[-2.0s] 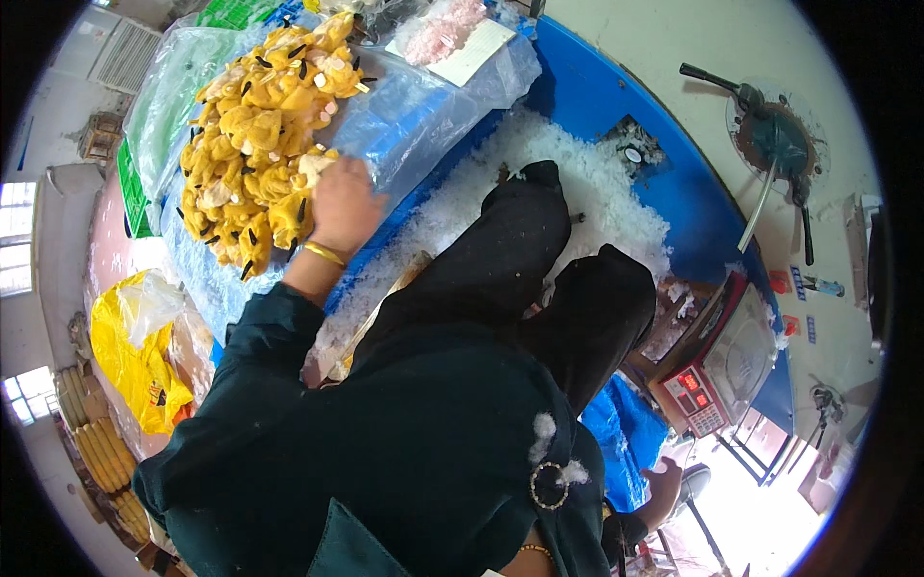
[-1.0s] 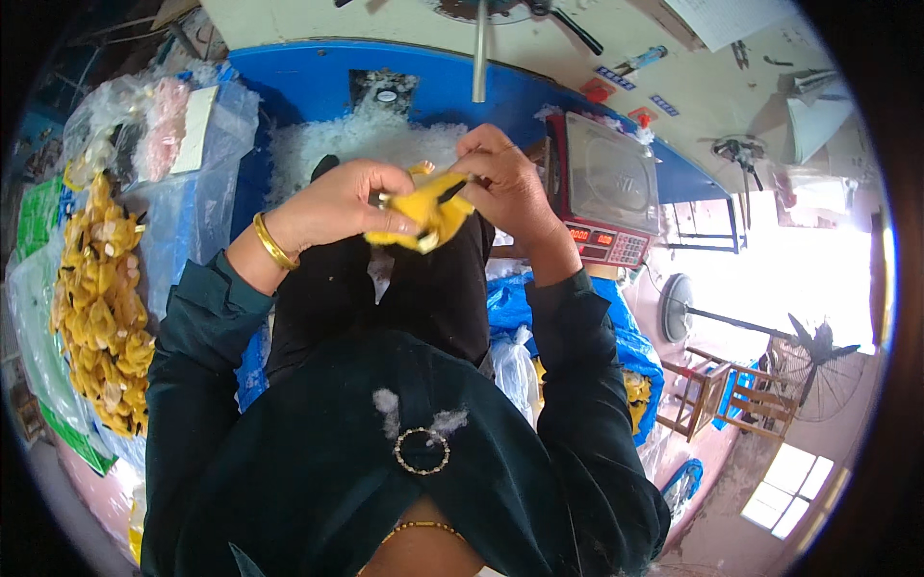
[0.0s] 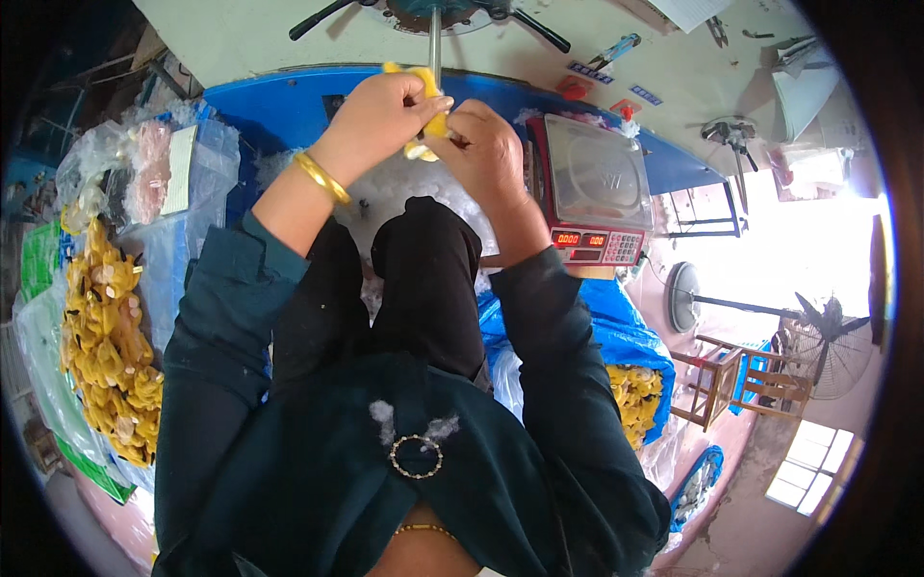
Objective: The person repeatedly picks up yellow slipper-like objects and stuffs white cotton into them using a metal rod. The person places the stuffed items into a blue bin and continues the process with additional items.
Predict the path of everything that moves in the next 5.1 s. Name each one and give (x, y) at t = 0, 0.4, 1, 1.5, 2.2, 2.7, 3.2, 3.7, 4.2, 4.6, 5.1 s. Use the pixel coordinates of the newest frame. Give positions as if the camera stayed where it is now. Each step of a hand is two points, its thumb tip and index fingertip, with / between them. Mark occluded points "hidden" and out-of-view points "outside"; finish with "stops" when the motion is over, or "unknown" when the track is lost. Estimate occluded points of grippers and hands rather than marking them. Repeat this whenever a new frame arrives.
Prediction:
yellow plush toy: (429, 115) (420, 126) (446, 135) (428, 133) (420, 133) (414, 158) (422, 128) (425, 120) (422, 119) (427, 84) (421, 87)
left hand: (443, 98)/(411, 111) (446, 60)/(422, 68) (447, 109)/(418, 107) (451, 103)/(411, 129) (414, 164)/(388, 143) (410, 212)/(392, 177) (434, 139)/(425, 169) (431, 164)/(420, 156) (434, 170)/(426, 163) (462, 111)/(462, 116) (438, 103)/(438, 113)
right hand: (430, 143)/(450, 139) (427, 128)/(442, 134) (456, 139)/(456, 121) (434, 121)/(449, 135) (472, 96)/(442, 114) (437, 147)/(435, 145) (435, 98)/(417, 92) (413, 90)/(406, 92) (412, 93)/(409, 92) (435, 59)/(437, 61) (439, 54)/(425, 56)

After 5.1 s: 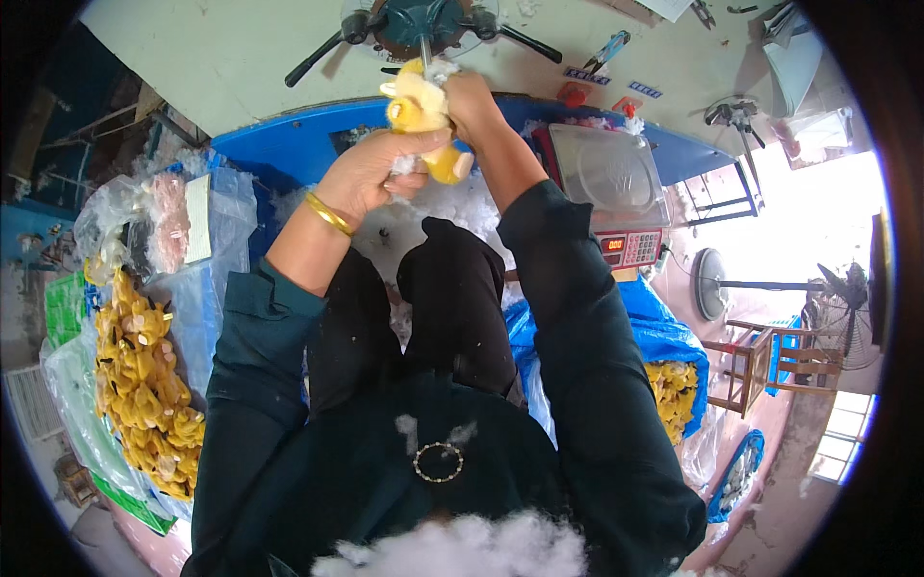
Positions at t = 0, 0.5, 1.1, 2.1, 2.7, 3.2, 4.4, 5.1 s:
yellow plush toy: (423, 118) (423, 113) (425, 144) (436, 152) (433, 181) (594, 191) (661, 297) hidden
left hand: (440, 136)/(442, 145) (425, 109)/(424, 127) (413, 145)/(419, 135) (452, 142)/(464, 145) (448, 175)/(459, 174) (401, 218)/(416, 240) (320, 281)/(326, 285) (146, 312)/(141, 305)
right hand: (436, 81)/(423, 84) (444, 77)/(433, 82) (458, 108)/(434, 104) (432, 96)/(410, 103) (451, 120)/(424, 124) (622, 185)/(609, 200) (618, 276)/(619, 269) (584, 269)/(582, 261)

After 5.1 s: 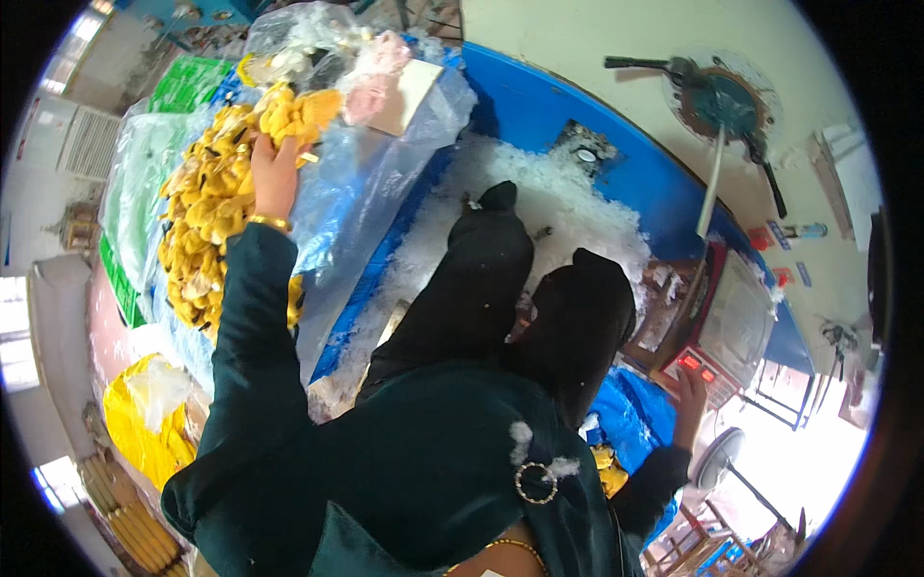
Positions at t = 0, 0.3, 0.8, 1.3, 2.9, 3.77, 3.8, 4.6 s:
yellow plush toy: (296, 115) (513, 197) (595, 300) (605, 323) (667, 230) (674, 259) (678, 254) (677, 223)
left hand: (296, 135)/(295, 126) (465, 221)/(482, 180) (589, 284)/(596, 271) (607, 304)/(611, 293) (702, 206)/(675, 201) (702, 225)/(684, 206) (703, 224)/(685, 203) (701, 215)/(662, 208)
right hand: (679, 378)/(679, 370) (597, 259)/(571, 240) (596, 304)/(606, 274) (665, 306)/(618, 316) (661, 243)/(671, 250) (679, 250)/(687, 249) (686, 250)/(691, 242) (683, 222)/(689, 244)

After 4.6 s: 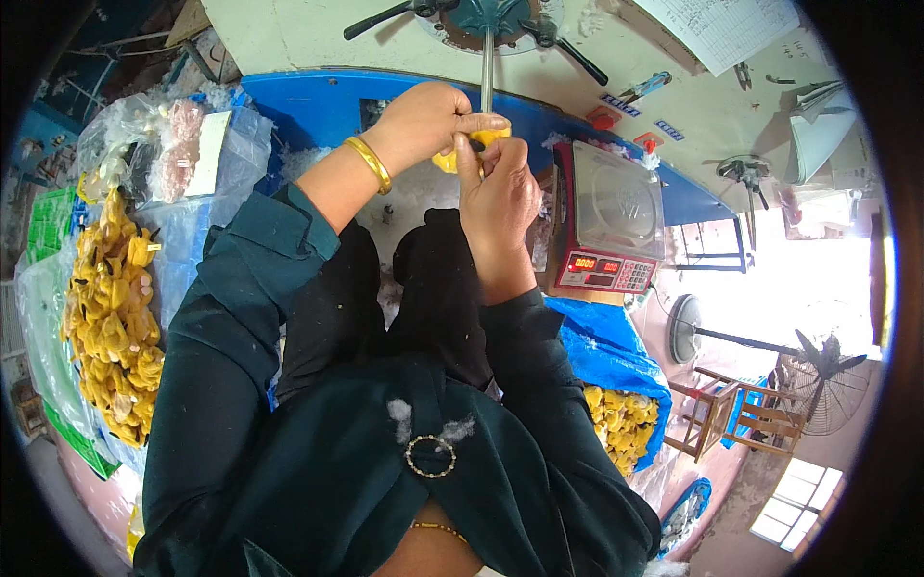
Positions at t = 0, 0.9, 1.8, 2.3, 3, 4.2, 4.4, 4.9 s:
yellow plush toy: (474, 144) (467, 140) (470, 136) (474, 107) (464, 142) (466, 113) (465, 141) (468, 159)
left hand: (497, 124)/(455, 139) (459, 176)/(448, 148) (483, 147)/(475, 176) (468, 155)/(456, 146) (482, 170)/(482, 162) (457, 112)/(461, 109) (449, 145)/(453, 143) (492, 138)/(499, 143)
right hand: (475, 140)/(494, 157) (516, 114)/(494, 125) (488, 100)/(466, 100) (469, 89)/(466, 78) (483, 96)/(473, 99) (504, 90)/(492, 84) (504, 111)/(488, 106) (451, 126)/(446, 119)

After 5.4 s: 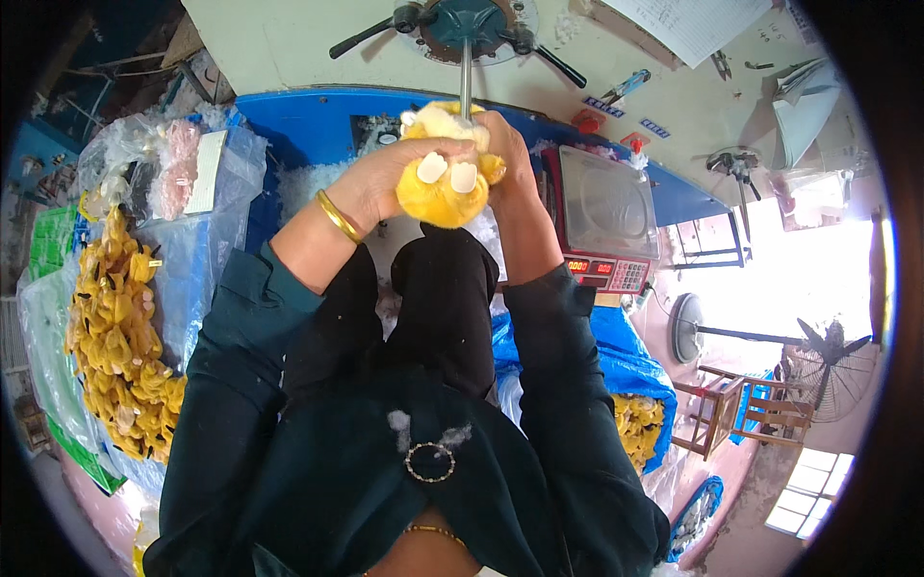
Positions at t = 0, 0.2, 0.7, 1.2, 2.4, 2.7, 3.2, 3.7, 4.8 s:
yellow plush toy: (445, 166) (445, 173) (603, 223) (600, 219) hidden hidden hidden hidden hidden
yellow plush toy: hidden hidden hidden hidden hidden (151, 260) (320, 254) (385, 295) (417, 267)
left hand: (466, 143)/(473, 145) (462, 154)/(470, 155) (392, 207)/(406, 221) (378, 235)/(391, 246) (177, 257)/(161, 247) (156, 261)/(151, 258) (317, 262)/(300, 240) (374, 258)/(377, 271) (403, 275)/(403, 263)
right hand: (459, 114)/(439, 123) (456, 130)/(445, 132) (624, 216)/(615, 225) (624, 268)/(642, 260) (636, 390)/(640, 388) (574, 312)/(575, 304) (328, 255)/(327, 232) (405, 276)/(388, 258) (432, 267)/(437, 252)

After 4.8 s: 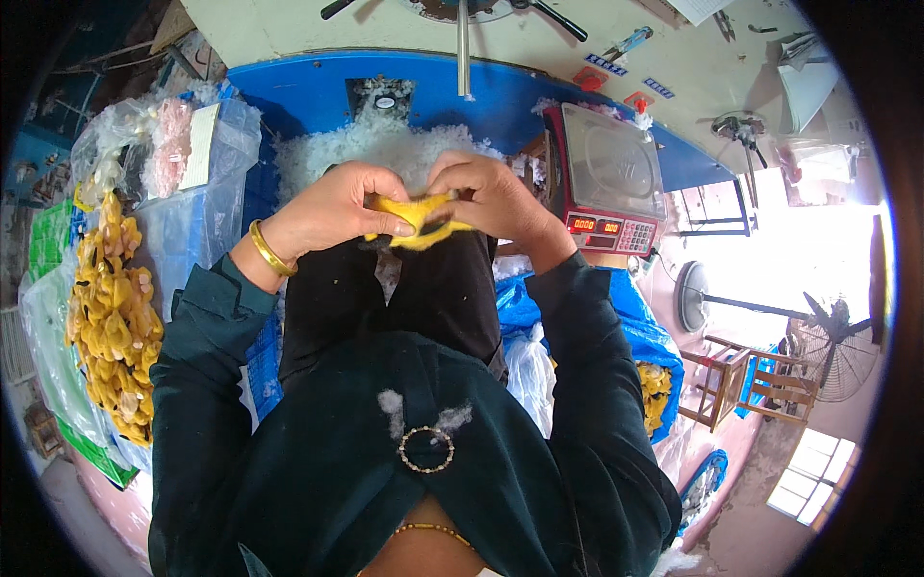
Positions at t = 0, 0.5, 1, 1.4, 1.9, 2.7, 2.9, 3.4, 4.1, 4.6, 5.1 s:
yellow plush toy: (417, 221) (471, 97) (458, 108) (476, 106) (456, 110) (459, 145) (473, 125) (463, 113) (456, 97) (444, 107) (447, 141)
left hand: (403, 229)/(402, 217) (424, 91)/(428, 79) (424, 74)/(429, 70) (432, 81)/(439, 74) (472, 79)/(447, 93) (475, 90)/(451, 95) (479, 94)/(446, 90) (477, 81)/(448, 96) (479, 114)/(438, 100) (434, 137)/(417, 112) (436, 152)/(414, 155)
right hand: (432, 220)/(437, 205) (497, 110)/(504, 100) (469, 120)/(487, 120) (491, 120)/(502, 119) (453, 129)/(473, 129) (454, 129)/(477, 130) (477, 123)/(486, 110) (431, 127)/(465, 127) (486, 41)/(466, 49) (491, 77)/(473, 84) (473, 99)/(449, 95)

